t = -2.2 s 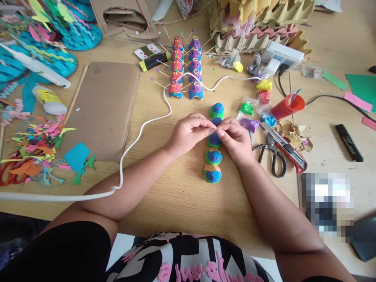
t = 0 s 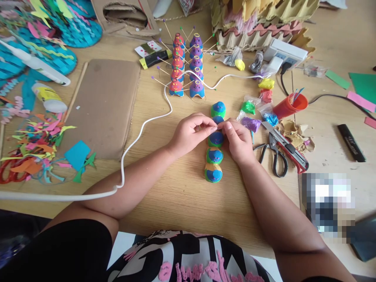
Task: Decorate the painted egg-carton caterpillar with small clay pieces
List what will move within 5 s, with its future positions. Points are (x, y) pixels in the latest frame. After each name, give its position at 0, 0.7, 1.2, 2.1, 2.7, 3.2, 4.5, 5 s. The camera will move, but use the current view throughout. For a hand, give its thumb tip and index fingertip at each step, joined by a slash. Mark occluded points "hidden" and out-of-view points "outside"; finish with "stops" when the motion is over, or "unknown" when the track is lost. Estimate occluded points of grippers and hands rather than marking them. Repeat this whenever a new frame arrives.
left hand: (218, 127)/(216, 129) (210, 125)/(213, 119) (210, 125)/(214, 119) (210, 128)/(215, 124) stops
right hand: (225, 122)/(216, 133) (217, 124)/(221, 130) (215, 125)/(222, 127) (215, 125)/(225, 127) (215, 126)/(224, 127) (215, 126)/(223, 127) (217, 124)/(225, 123) (217, 127)/(224, 124)

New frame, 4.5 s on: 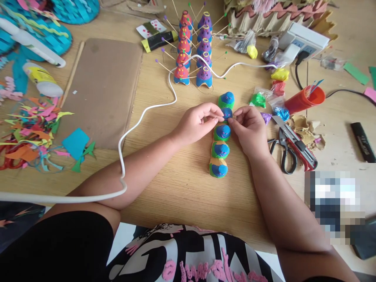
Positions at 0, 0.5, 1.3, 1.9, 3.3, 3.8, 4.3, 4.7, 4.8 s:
plastic bag of purple clay: (266, 118) (266, 118) (266, 118) (266, 118) (256, 116) (250, 116) (234, 123) (232, 120) (230, 118)
left hand: (218, 121)/(221, 117) (217, 120)/(220, 117) (215, 120)/(220, 116) (217, 107)/(215, 101) (213, 109)/(217, 102) (221, 113)/(219, 113) (226, 118)/(220, 118) (223, 118)/(220, 117) (223, 120)/(220, 116)
right hand: (225, 117)/(234, 116) (225, 120)/(233, 116) (229, 117)/(234, 115) (237, 112)/(237, 112) (249, 117)/(255, 114) (243, 114)/(242, 108) (229, 123)/(229, 116) stops

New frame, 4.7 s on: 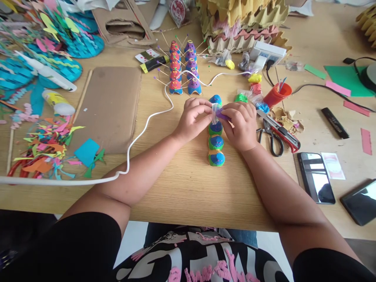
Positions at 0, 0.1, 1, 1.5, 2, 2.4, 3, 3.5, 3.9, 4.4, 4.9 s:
plastic bag of purple clay: (221, 114) (220, 113) (225, 112) (229, 112) (227, 112) (227, 114) (222, 114) (224, 115) (223, 117) stops
left hand: (214, 115)/(212, 115) (214, 117)/(212, 115) (216, 115)/(212, 116) (218, 121)/(216, 121) (219, 121)/(214, 123) (218, 117)/(212, 119) (212, 112)/(210, 111) (216, 117)/(214, 113) (215, 117)/(213, 113) (216, 117)/(213, 115) (214, 116)/(212, 117)
right hand: (220, 119)/(218, 112) (221, 119)/(217, 113) (217, 124)/(214, 119) (217, 126)/(218, 123) (217, 122)/(215, 121) (218, 125)/(216, 122) (219, 120)/(218, 108) (221, 120)/(219, 108) (220, 122)/(217, 111) stops

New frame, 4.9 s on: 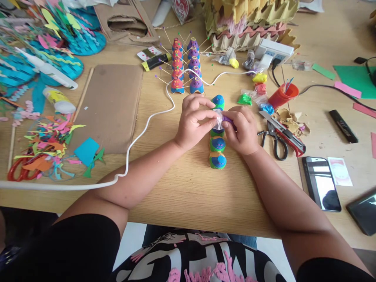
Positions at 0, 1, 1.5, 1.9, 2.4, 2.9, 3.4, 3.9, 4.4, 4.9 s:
plastic bag of purple clay: (224, 119) (232, 115) (232, 114) (230, 118) (232, 121) (231, 117) (233, 121) (233, 121) (233, 118) (228, 120)
left hand: (216, 117)/(214, 118) (211, 107)/(215, 106) (215, 110)/(212, 110) (219, 114)/(213, 116) (221, 118)/(215, 120) stops
right hand: (222, 125)/(218, 114) (229, 118)/(226, 108) (227, 120)/(227, 105) (220, 124)/(226, 100) (223, 124)/(221, 117) (228, 121)/(223, 115) (222, 122)/(222, 118) (220, 122)/(223, 120) (225, 117)/(224, 118) (230, 114)/(223, 118)

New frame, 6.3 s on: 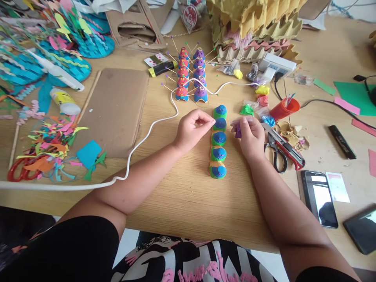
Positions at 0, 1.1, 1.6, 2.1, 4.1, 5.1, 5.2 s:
plastic bag of purple clay: (238, 130) (244, 127) (244, 127) (245, 126) (253, 96) stops
left hand: (217, 120)/(209, 123) (214, 121)/(208, 119) (214, 122)/(209, 120) (215, 121)/(209, 119) (219, 124)/(214, 125) (220, 130)/(222, 129) (219, 129)/(222, 125)
right hand: (241, 116)/(233, 124) (255, 110)/(240, 119) (258, 108)/(243, 119) (256, 108)/(243, 119) unknown

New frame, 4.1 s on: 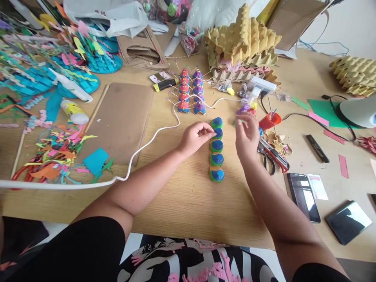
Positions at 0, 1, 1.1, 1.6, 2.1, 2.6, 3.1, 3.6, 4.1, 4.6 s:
left hand: (217, 133)/(212, 134) (218, 139)/(219, 138) (217, 138)/(220, 134) (214, 136)/(218, 134) (215, 137)/(219, 136) (215, 138)/(218, 135) (217, 137)/(219, 134) (218, 137)/(219, 134) (220, 139)/(220, 136) (219, 135)/(216, 135)

